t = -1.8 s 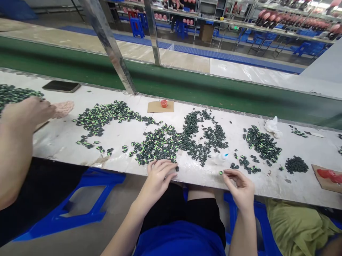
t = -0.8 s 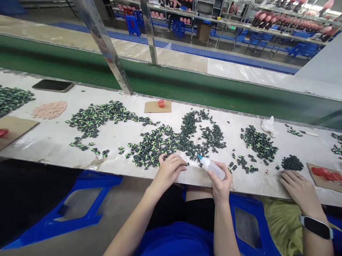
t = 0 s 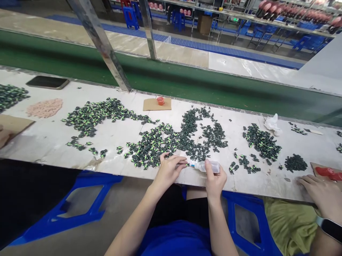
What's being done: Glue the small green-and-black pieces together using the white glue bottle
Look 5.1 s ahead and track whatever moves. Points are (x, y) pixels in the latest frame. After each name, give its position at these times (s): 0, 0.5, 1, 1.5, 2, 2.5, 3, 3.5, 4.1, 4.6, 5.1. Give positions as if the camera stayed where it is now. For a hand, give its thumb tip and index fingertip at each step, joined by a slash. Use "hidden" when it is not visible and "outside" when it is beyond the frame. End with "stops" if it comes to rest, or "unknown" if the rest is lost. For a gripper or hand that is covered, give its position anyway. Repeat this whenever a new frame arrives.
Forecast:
white glue bottle with blue tip: (208, 167) (207, 166) (207, 166) (214, 168) (187, 160) stops
small green-and-black piece: (188, 165) (188, 164) (188, 164) (188, 165) (168, 162) (174, 166) (186, 170) (187, 169) (192, 168) (188, 172) (187, 173)
left hand: (184, 164)/(187, 162) (185, 164)/(187, 162) (185, 164)/(187, 163) (184, 164)/(187, 163) (165, 161)/(170, 160) (168, 167)/(171, 166) (180, 171)/(184, 169) (180, 171)/(185, 168) (185, 169)/(192, 167) (182, 170)/(190, 173) (183, 175)/(188, 171)
right hand: (206, 161)/(205, 166) (205, 160)/(204, 166) (207, 160)/(206, 166) (216, 163)/(212, 166) (183, 164)/(188, 157) (219, 152)/(215, 150) (222, 154)/(218, 154) (220, 150)/(218, 151) (195, 170)/(192, 166) (189, 175)/(187, 175) (190, 177)/(189, 167)

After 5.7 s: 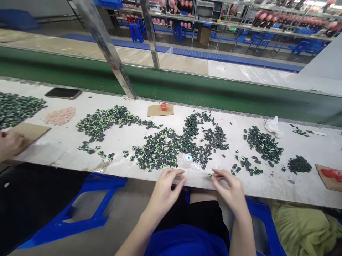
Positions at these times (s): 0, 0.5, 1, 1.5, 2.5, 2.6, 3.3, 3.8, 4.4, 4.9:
white glue bottle with blue tip: (188, 160) (188, 160) (208, 164) (213, 170) (210, 168) (210, 168) (218, 169) (195, 166) (190, 164) (190, 164)
small green-and-black piece: hidden hidden (190, 168) (191, 169) (191, 169) (191, 169) (191, 169) (183, 170) (182, 175) (190, 175)
left hand: (182, 178)/(185, 173) (167, 163)/(175, 162) (183, 168)/(190, 170) (188, 169)/(191, 166) (187, 169)/(190, 167) (187, 169)/(189, 167) (186, 168)/(190, 166) (177, 169)/(182, 169) (176, 175)/(179, 175) (186, 176)/(190, 175)
right hand: (213, 177)/(210, 172) (193, 168)/(201, 155) (201, 168)/(208, 166) (210, 166)/(211, 172) (210, 163)/(210, 171) (210, 163)/(211, 171) (218, 165)/(217, 169) (188, 169)/(194, 160) (211, 156)/(211, 159) (194, 174)/(192, 175)

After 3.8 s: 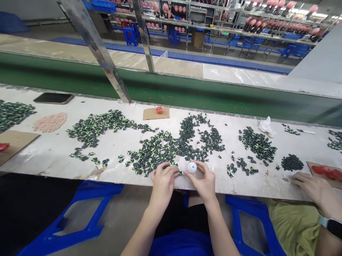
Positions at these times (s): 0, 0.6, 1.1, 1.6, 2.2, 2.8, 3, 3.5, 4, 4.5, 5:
white glue bottle with blue tip: (192, 169) (187, 166) (187, 166) (187, 166) (187, 166) (187, 166) (187, 166) (187, 166) (207, 171) (206, 172) (204, 171)
small green-and-black piece: (180, 173) (179, 178) (187, 178) (188, 178) (191, 179) (193, 181) (221, 166) hidden hidden hidden hidden
left hand: (174, 172)/(179, 172) (173, 178)/(176, 178) (183, 178)/(187, 178) (182, 179)/(187, 178) (186, 182)/(190, 179) (190, 184)/(193, 177) (173, 177)/(173, 169) (173, 165)/(177, 164) (179, 173)/(186, 173) (181, 174)/(184, 167) (182, 174)/(183, 168)
right hand: (185, 171)/(191, 162) (208, 157)/(207, 160) (190, 177)/(189, 177) (189, 178)/(191, 179) (193, 183)/(191, 184) (195, 182)/(194, 179) (225, 168)/(224, 165) (185, 174)/(191, 159) (203, 176)/(207, 172) (206, 169)/(206, 174) (204, 168)/(205, 174)

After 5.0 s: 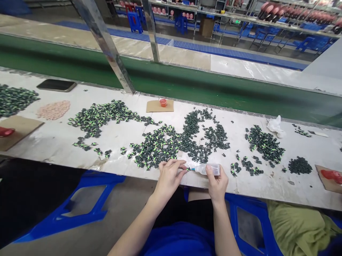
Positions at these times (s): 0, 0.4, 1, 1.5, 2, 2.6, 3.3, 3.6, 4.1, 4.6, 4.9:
white glue bottle with blue tip: (208, 169) (208, 169) (208, 170) (207, 170) (192, 165) stops
small green-and-black piece: (189, 169) (189, 169) (189, 169) (189, 170) (175, 170) (180, 175) (194, 180) (192, 178) (194, 181) (196, 184) (196, 184)
left hand: (184, 170)/(186, 164) (185, 170)/(186, 164) (185, 170)/(186, 165) (186, 170)/(188, 170) (170, 171)/(173, 171) (177, 177)/(180, 175) (189, 181)/(194, 181) (189, 180)/(193, 179) (192, 183)/(196, 183) (191, 181)/(197, 184) (192, 181)/(199, 184)
right hand: (208, 166)/(208, 172) (207, 165)/(208, 171) (208, 166)/(209, 173) (201, 171)/(212, 167) (207, 166)/(207, 158) (203, 167)/(202, 170) (197, 180)/(196, 182) (196, 180)/(194, 181) (196, 185)/(191, 181) (198, 186)/(195, 184) (198, 186)/(196, 188)

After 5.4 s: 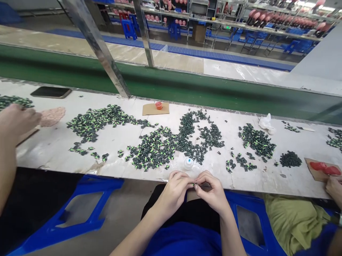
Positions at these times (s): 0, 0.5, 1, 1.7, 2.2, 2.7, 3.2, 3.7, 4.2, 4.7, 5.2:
white glue bottle with blue tip: (189, 164) (189, 164) (189, 164) (177, 156) (214, 165) (205, 170) (203, 168) (202, 167) (202, 168) (210, 165) (185, 163)
small green-and-black piece: hidden hidden hidden hidden (185, 169) (186, 169) (186, 168) (186, 169) (186, 168) (185, 168) (166, 168)
left hand: (188, 183)/(198, 182) (159, 173)/(164, 167) (165, 166)/(171, 165) (165, 166)/(170, 165) (183, 169)/(182, 169) (182, 168)/(184, 167) (182, 167)/(184, 168) (182, 167)/(184, 168) (182, 167)/(184, 168) (182, 167)/(185, 165) (163, 171)/(165, 169)
right hand: (193, 185)/(195, 189) (230, 161)/(232, 156) (188, 167)/(192, 163) (175, 161)/(178, 154) (215, 164)/(212, 161) (204, 165)/(203, 170) (201, 164)/(200, 169) (200, 163)/(200, 170) (200, 164)/(200, 170) (207, 165)/(208, 164) (187, 168)/(195, 150)

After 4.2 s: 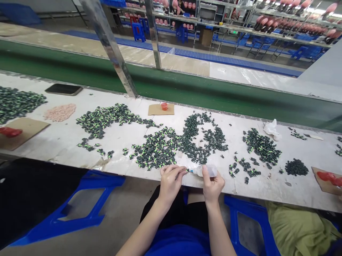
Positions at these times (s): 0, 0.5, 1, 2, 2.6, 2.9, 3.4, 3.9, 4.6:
white glue bottle with blue tip: (205, 171) (214, 168) (189, 165) stops
small green-and-black piece: (188, 170) (187, 170) (169, 169) (184, 176) (194, 170) (195, 174) (199, 183) (202, 184) (194, 182)
left hand: (185, 169)/(186, 170) (185, 169)/(187, 167) (166, 172)/(168, 170) (180, 180)/(183, 177) (189, 172)/(194, 168) (189, 174)/(194, 174) (196, 185)/(202, 184) (199, 186)/(205, 184) (187, 181)/(194, 184)
right hand: (203, 167)/(203, 173) (210, 168)/(211, 167) (190, 170)/(198, 152) (218, 162)/(215, 157) (197, 173)/(193, 169) (197, 176)/(192, 172) (201, 188)/(196, 183) (205, 187)/(202, 182) (192, 185)/(192, 179)

